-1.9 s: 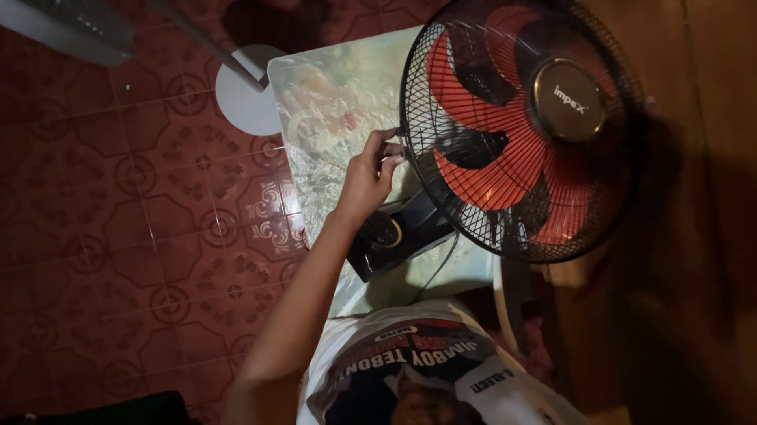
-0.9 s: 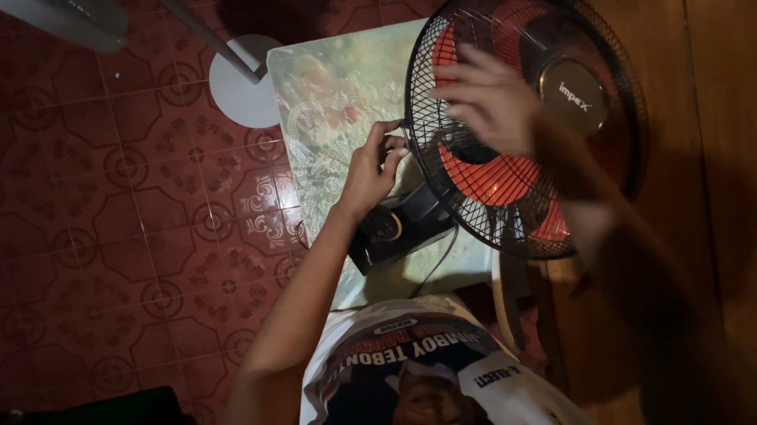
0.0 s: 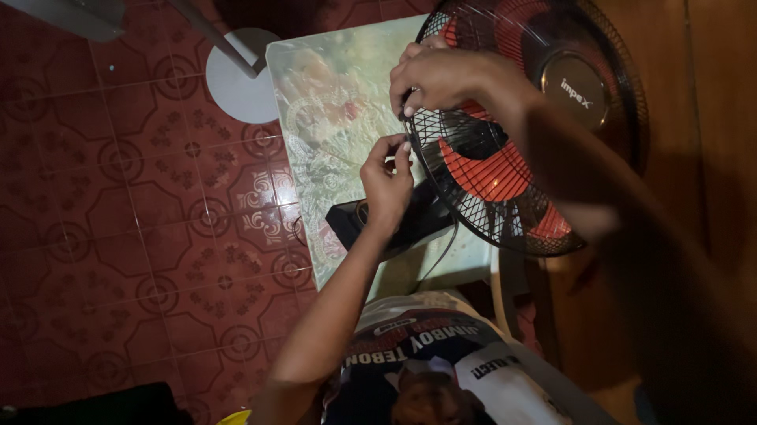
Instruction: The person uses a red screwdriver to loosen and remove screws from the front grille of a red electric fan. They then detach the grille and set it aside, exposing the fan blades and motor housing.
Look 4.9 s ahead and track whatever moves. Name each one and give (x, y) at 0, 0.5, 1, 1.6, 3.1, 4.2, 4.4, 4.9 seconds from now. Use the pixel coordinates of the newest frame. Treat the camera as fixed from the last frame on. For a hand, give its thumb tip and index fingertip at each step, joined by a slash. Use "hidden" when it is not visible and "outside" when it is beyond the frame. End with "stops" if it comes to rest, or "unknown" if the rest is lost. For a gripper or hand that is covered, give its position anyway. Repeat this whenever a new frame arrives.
left hand: (406, 144)/(407, 140) (410, 143)/(407, 134) (412, 145)/(393, 112) (413, 148)/(406, 116) (412, 145)/(407, 113) (406, 133)/(402, 113) (404, 132)/(400, 111) (393, 127)/(396, 112)
right hand: (411, 119)/(403, 118) (407, 119)/(406, 116) (410, 119)/(405, 114) (414, 115)/(405, 98) (485, 138)/(469, 130) (453, 159)/(457, 131) stops

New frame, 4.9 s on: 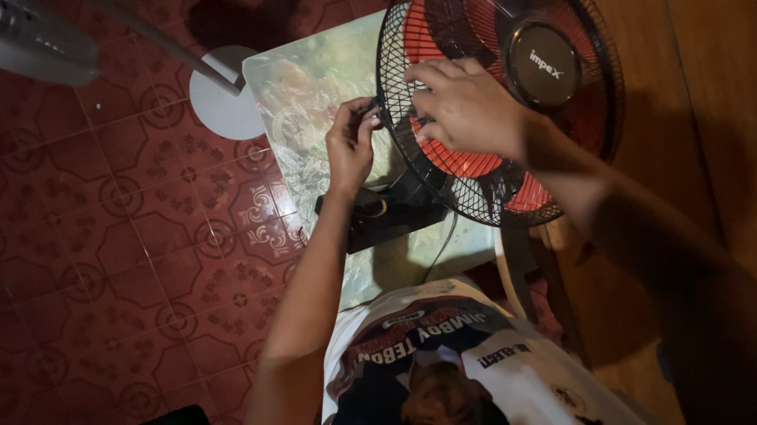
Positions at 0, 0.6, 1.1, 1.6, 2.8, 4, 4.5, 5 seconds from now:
left hand: (370, 117)/(371, 102) (376, 128)/(375, 110) (375, 129)/(372, 109) (385, 139)/(381, 125) (386, 101)/(370, 87) (394, 109)/(387, 116) stops
right hand: (425, 139)/(428, 112) (397, 145)/(382, 96) (401, 184)/(383, 112) (420, 182)/(427, 176) (418, 179)/(416, 175) (394, 161)/(406, 154) (399, 153)/(401, 153) (389, 152)/(393, 154)

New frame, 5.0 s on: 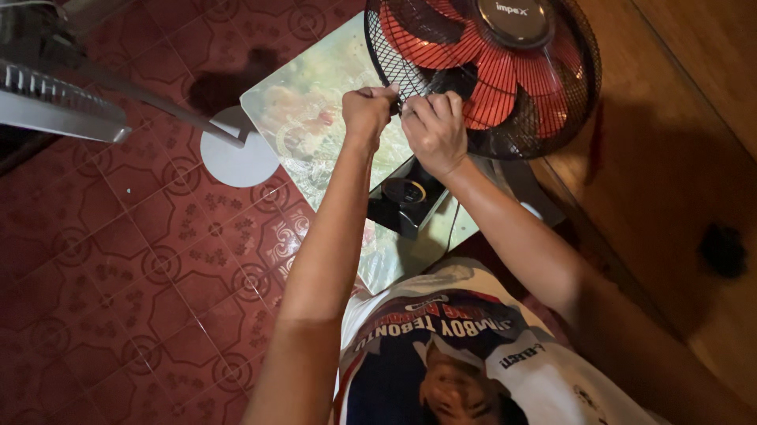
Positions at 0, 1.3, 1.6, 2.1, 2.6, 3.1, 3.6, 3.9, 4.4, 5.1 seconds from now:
red screwdriver: (596, 142) (596, 142) (596, 142) (596, 142) (596, 142) (596, 142) (596, 142) (596, 142) (596, 142) (581, 172)
left hand: (397, 85)/(392, 98) (398, 88)/(395, 99) (398, 88)/(395, 100) (397, 89)/(394, 99) (395, 91)/(392, 103) (398, 95)/(398, 108) (406, 93)/(406, 110) stops
right hand: (403, 114)/(407, 114) (404, 116)/(407, 116) (402, 115)/(404, 112) (402, 113)/(405, 113) (402, 112)/(408, 116) (400, 116)/(406, 118) (413, 113)/(426, 106) (411, 116)/(436, 101) (595, 137)/(634, 127) (584, 185)/(584, 174)

